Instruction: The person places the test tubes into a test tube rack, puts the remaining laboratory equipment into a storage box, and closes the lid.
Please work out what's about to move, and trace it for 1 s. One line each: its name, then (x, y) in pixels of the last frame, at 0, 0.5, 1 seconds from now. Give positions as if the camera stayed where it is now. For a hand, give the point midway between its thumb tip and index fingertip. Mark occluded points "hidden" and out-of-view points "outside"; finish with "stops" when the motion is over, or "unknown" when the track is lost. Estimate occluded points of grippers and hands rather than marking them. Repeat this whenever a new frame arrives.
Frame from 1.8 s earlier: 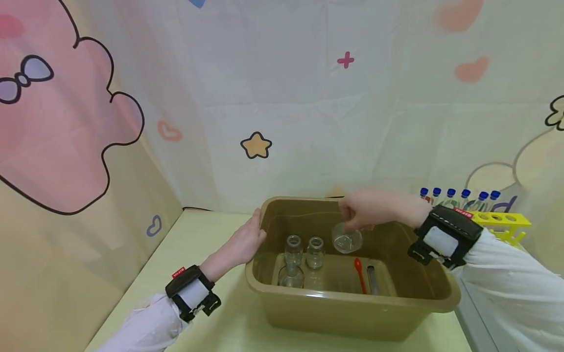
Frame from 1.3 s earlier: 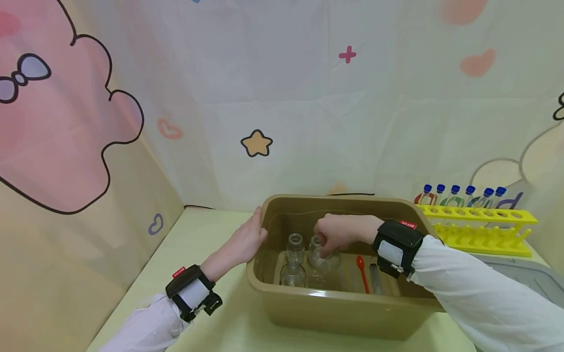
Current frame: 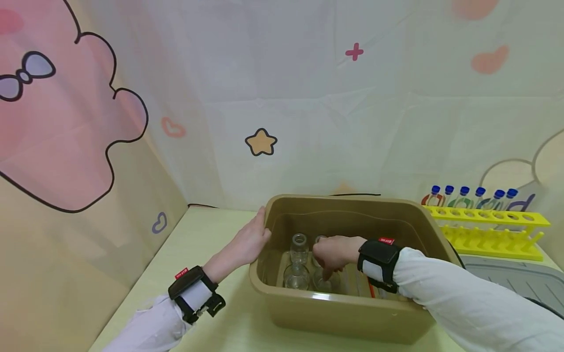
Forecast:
right hand: (327, 269) (325, 256) (362, 226)

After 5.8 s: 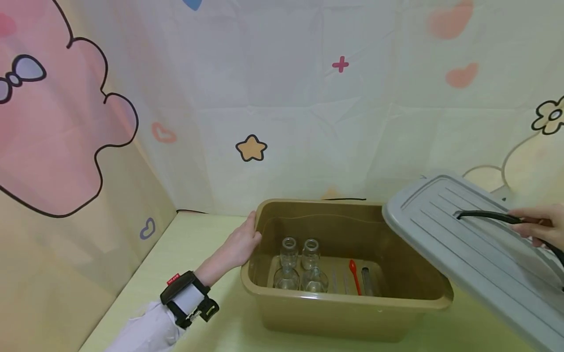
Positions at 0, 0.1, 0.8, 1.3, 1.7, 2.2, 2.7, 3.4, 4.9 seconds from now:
gray box lid with black handle: hidden (483, 254) (400, 249) (356, 250) (341, 250) stops

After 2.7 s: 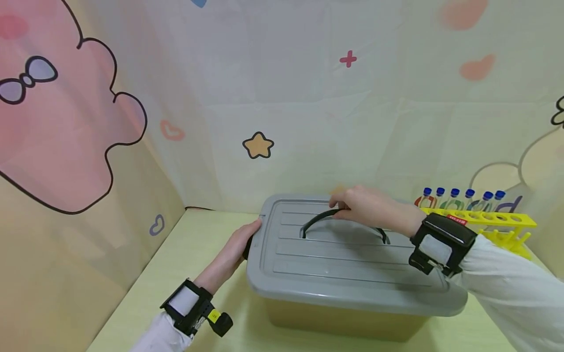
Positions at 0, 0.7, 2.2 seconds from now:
right hand: (333, 213) (355, 214) (423, 238)

